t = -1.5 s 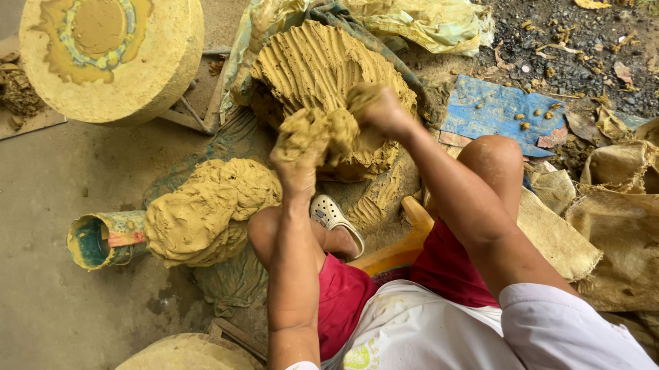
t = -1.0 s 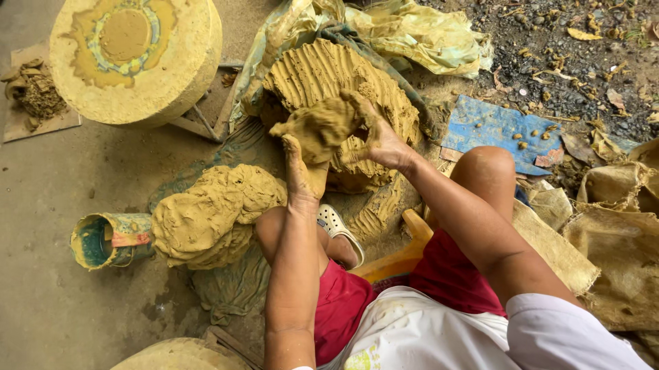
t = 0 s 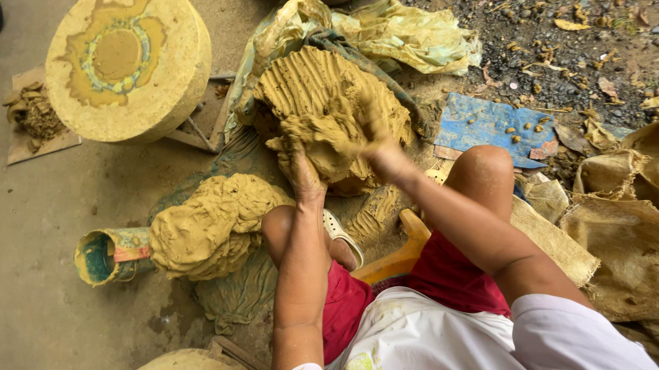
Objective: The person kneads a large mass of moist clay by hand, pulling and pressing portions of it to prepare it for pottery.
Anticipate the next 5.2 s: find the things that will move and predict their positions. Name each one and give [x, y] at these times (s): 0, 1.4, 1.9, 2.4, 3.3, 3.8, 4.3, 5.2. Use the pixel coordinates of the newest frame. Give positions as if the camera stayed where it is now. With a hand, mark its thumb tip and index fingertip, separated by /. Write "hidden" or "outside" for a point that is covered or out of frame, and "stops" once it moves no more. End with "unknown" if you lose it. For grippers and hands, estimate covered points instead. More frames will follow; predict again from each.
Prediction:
handful-sized lump of ochre clay: [321, 142] [344, 144] [340, 148] [332, 140] [348, 147] [341, 145] [349, 155] [324, 157]
left hand: [291, 143]/[290, 129] [304, 151]/[301, 133] [335, 147]/[325, 134] [310, 151]/[295, 127] [340, 146]/[334, 137] [317, 143]/[316, 139] [346, 160]/[334, 129] [303, 142]/[303, 134]
right hand: [346, 142]/[378, 88] [365, 132]/[373, 114] [360, 146]/[357, 99] [343, 167]/[370, 126] [357, 145]/[357, 115] [347, 153]/[351, 114] [355, 144]/[356, 125] [339, 169]/[328, 144]

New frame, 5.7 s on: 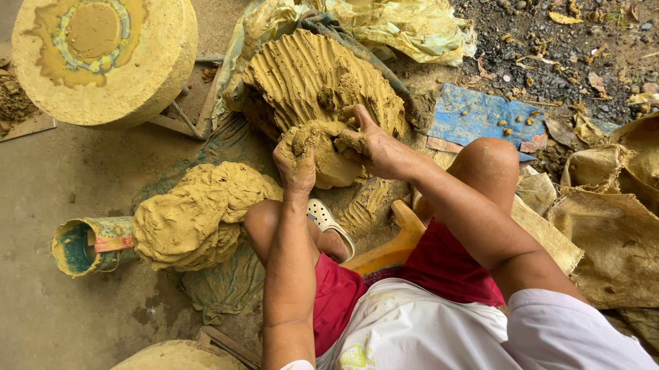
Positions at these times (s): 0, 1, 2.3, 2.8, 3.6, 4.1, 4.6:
handful-sized lump of ochre clay: [324, 152] [316, 146] [283, 146] [290, 149] [329, 132] [334, 142] [321, 143]
left hand: [310, 137]/[313, 131] [304, 134]/[301, 130] [271, 136]/[268, 136] [257, 140]/[258, 126] [285, 142]/[282, 114] [346, 149]/[333, 125] [293, 132]/[296, 135]
right hand: [373, 162]/[342, 122] [344, 161]/[342, 139] [380, 125]/[383, 119] [366, 151]/[355, 154] [344, 145]/[366, 112] [345, 151]/[351, 154] [331, 178]/[344, 103]

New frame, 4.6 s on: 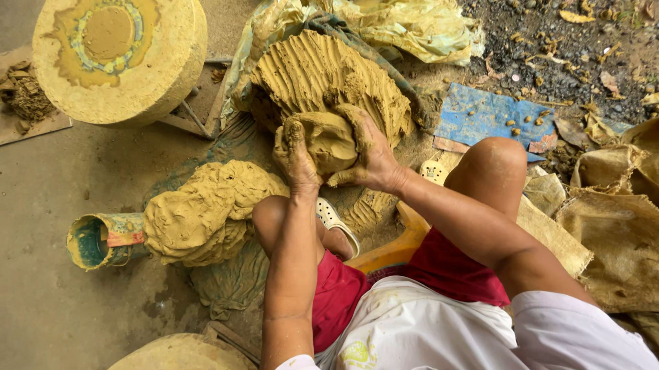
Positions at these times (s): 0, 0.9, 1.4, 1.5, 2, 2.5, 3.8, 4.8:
handful-sized lump of ochre clay: [324, 142] [340, 147] [335, 136] [340, 135] [344, 133] [345, 134] [341, 129] [308, 141]
left hand: [297, 131]/[300, 135] [326, 134]/[326, 128] [301, 144]/[300, 119] [300, 140]/[306, 116] [310, 120]/[300, 112] [328, 120]/[334, 111] [327, 137]/[300, 112] [301, 128]/[283, 113]
right hand: [334, 176]/[347, 103] [349, 150]/[346, 112] [336, 164]/[349, 107] [345, 149]/[346, 111] [358, 133]/[378, 118] [357, 139]/[355, 127] [364, 133]/[355, 107] [346, 173]/[332, 142]

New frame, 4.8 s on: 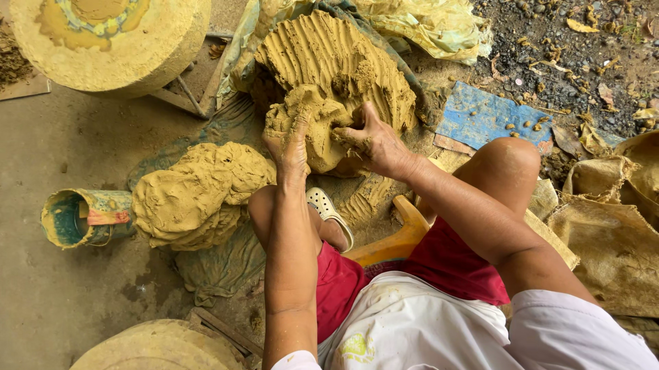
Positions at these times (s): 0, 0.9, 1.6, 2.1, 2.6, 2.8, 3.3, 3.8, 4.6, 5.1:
handful-sized lump of ochre clay: [314, 128] [288, 125] [290, 126] [343, 102] [348, 121] [349, 132] [369, 113] [363, 117] [349, 123] [346, 118]
left hand: [308, 114]/[290, 98] [274, 114]/[260, 103] [262, 116]/[264, 105] [294, 124]/[324, 88] [344, 130]/[329, 95] [342, 127]/[334, 113] [349, 135]/[303, 94] [338, 118]/[328, 102] [328, 111]/[331, 112] [316, 120]/[311, 103]
right hand: [350, 165]/[338, 131] [371, 147]/[366, 128] [406, 134]/[406, 106] [342, 143]/[392, 73] [348, 142]/[384, 80] [356, 127]/[364, 105] [371, 101]/[379, 91] [368, 110]/[378, 92] [382, 106]/[396, 57] [356, 142]/[376, 118]

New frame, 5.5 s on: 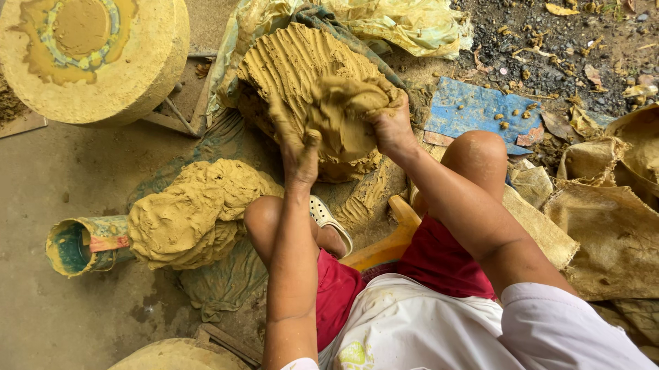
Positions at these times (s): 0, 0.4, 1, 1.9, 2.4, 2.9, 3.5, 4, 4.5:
handful-sized lump of ochre clay: [348, 118] [341, 135] [328, 131] [351, 109] [350, 114] [338, 128] [322, 125] [342, 119] [342, 139]
left hand: [312, 137]/[271, 102] [306, 129]/[293, 112] [289, 134]/[287, 117] [359, 133]/[314, 105] [330, 124]/[319, 106] [326, 118]/[318, 107] [291, 124]/[298, 109] [281, 136]/[324, 108] [332, 130]/[319, 111]
right hand: [354, 108]/[363, 91] [357, 137]/[348, 104] [334, 139]/[363, 106] [356, 110]/[377, 98] [350, 111]/[372, 90] [350, 138]/[355, 96] [329, 150]/[343, 96] [351, 111]/[356, 99] [348, 139]/[360, 101]

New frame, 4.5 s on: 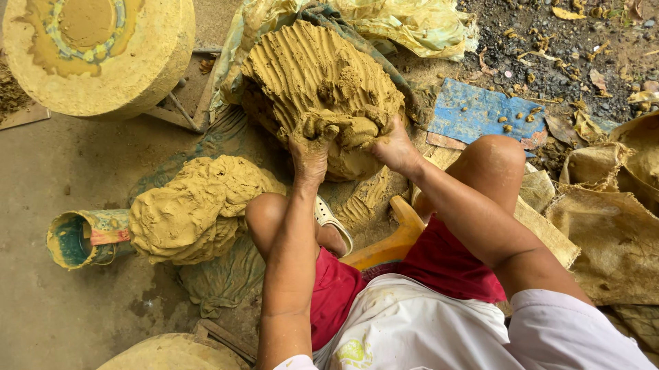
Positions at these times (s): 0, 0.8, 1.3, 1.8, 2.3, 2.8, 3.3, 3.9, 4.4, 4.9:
handful-sized lump of ochre clay: [345, 139] [318, 119] [303, 130] [308, 130] [309, 132] [319, 136] [325, 135] [312, 133] [314, 130] [319, 131]
left hand: [336, 129]/[323, 111] [270, 128]/[311, 107] [251, 135]/[299, 103] [257, 134]/[305, 105] [258, 135]/[306, 108] [275, 134]/[312, 113] [279, 135]/[313, 115] [261, 130]/[313, 109] [265, 132]/[299, 103] [269, 128]/[309, 104]
right hand: [352, 139]/[364, 101] [338, 173]/[325, 137] [325, 175]/[317, 141] [325, 171]/[320, 137] [326, 171]/[319, 143] [329, 167]/[353, 113] [344, 167]/[341, 121] [362, 121]/[354, 112] [336, 150]/[338, 135] [336, 155]/[340, 124]

